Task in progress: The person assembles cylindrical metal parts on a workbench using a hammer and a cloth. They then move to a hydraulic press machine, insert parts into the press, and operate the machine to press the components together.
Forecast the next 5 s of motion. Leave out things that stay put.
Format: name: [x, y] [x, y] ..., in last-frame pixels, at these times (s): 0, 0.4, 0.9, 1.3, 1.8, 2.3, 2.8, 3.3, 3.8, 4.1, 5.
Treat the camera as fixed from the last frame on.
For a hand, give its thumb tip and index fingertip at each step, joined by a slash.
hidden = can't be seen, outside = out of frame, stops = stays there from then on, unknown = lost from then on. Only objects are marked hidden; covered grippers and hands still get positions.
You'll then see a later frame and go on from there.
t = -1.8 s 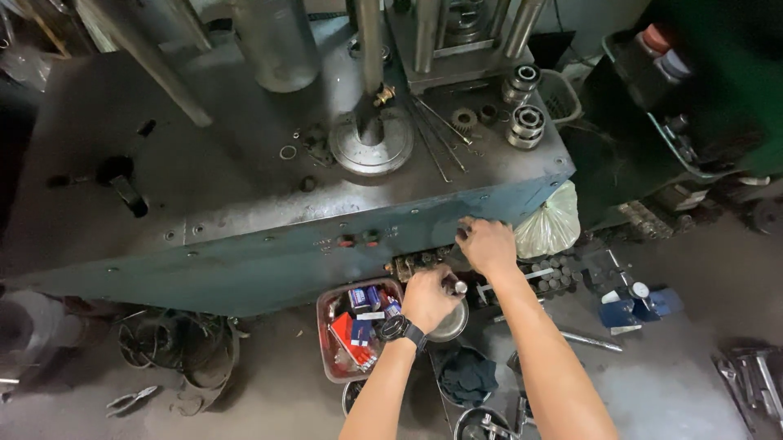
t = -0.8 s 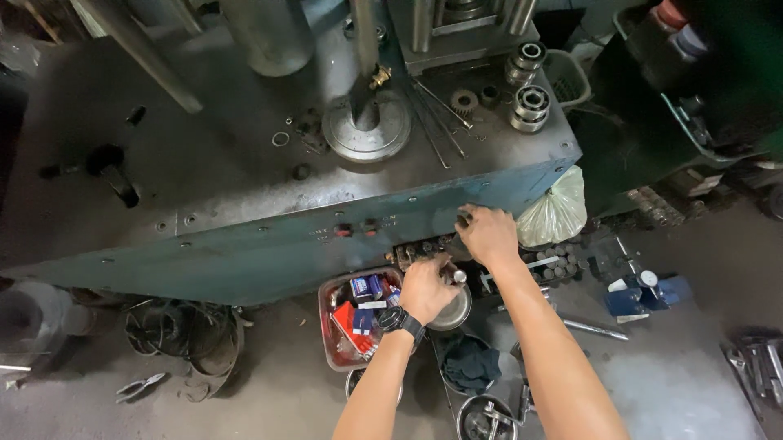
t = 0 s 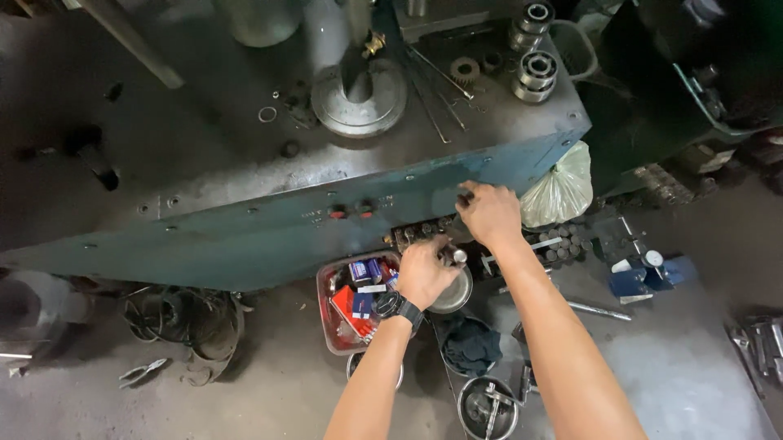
dark press control lever: [465, 200] [466, 202] [467, 202] [468, 206] [467, 207] [464, 203] [461, 193] [470, 284] [471, 274] stops
right hand: [459, 202]/[463, 186] [461, 205]/[462, 186] [461, 205]/[461, 188] [462, 207]/[464, 190] [461, 211]/[463, 190] [459, 207]/[462, 189] [455, 199]/[464, 189] [474, 283]/[478, 283] [469, 273]/[477, 271] [468, 275]/[476, 270] [463, 273]/[475, 271]

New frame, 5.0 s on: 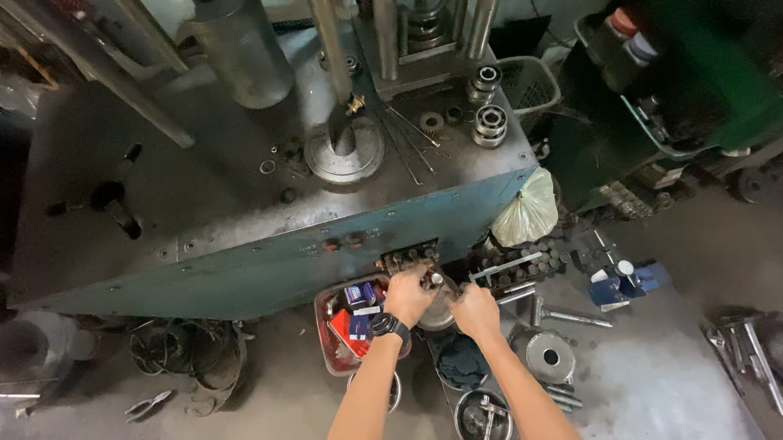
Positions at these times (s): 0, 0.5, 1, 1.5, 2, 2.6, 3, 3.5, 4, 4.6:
steel crankshaft with connecting rod: [425, 24] [425, 24] [425, 24] [425, 24] [425, 24] [425, 24] [425, 24] [419, 43] [434, 12] outside
dark press control lever: [454, 293] [453, 290] [454, 290] [453, 289] [454, 287] [449, 278] hidden hidden hidden hidden
left hand: [437, 285]/[429, 271] [436, 286]/[427, 274] [437, 284]/[427, 275] [436, 285]/[428, 273] [434, 285]/[432, 265] [432, 294]/[430, 279] [398, 140]/[390, 80] outside outside outside
right hand: [447, 297]/[458, 294] [447, 295]/[457, 294] [447, 296]/[458, 294] [447, 295]/[458, 291] [447, 293]/[457, 290] [450, 281]/[459, 282] [443, 263]/[460, 270] [436, 29]/[435, 30] outside outside

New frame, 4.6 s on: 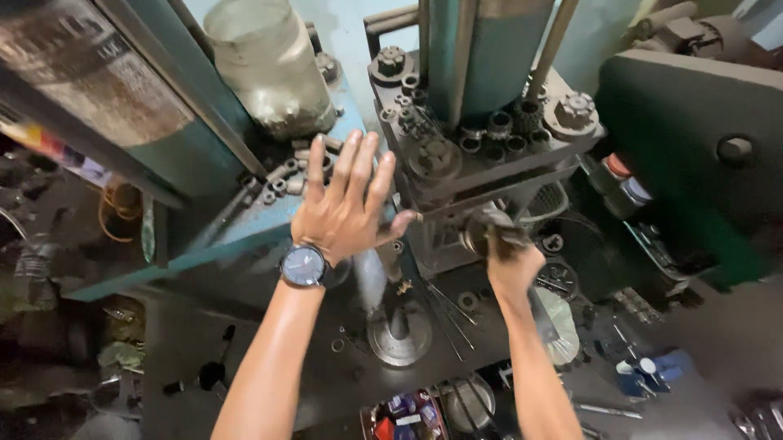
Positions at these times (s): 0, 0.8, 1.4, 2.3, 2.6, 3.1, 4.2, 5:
steel crankshaft with connecting rod: [489, 232] outside outside outside outside outside outside outside
left hand: [410, 209]/[385, 152] outside outside outside outside outside outside outside
right hand: [495, 229]/[498, 229] outside outside outside outside outside outside outside

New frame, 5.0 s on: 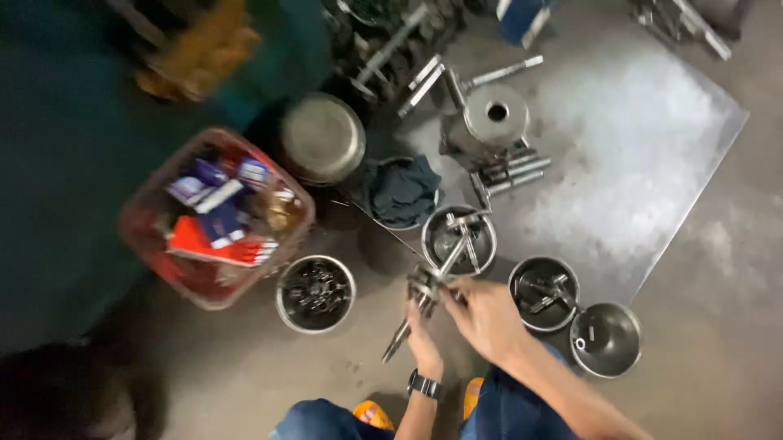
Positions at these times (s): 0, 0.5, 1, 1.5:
steel crankshaft with connecting rod: [427, 291] [560, 266] [632, 330] [608, 336]
left hand: [421, 313]/[422, 298] [458, 314]/[457, 309] [485, 316]/[484, 311] [501, 306]/[501, 301]
right hand: [448, 302]/[452, 293] [576, 273]/[577, 268] [650, 337]/[646, 332] [631, 355]/[630, 347]

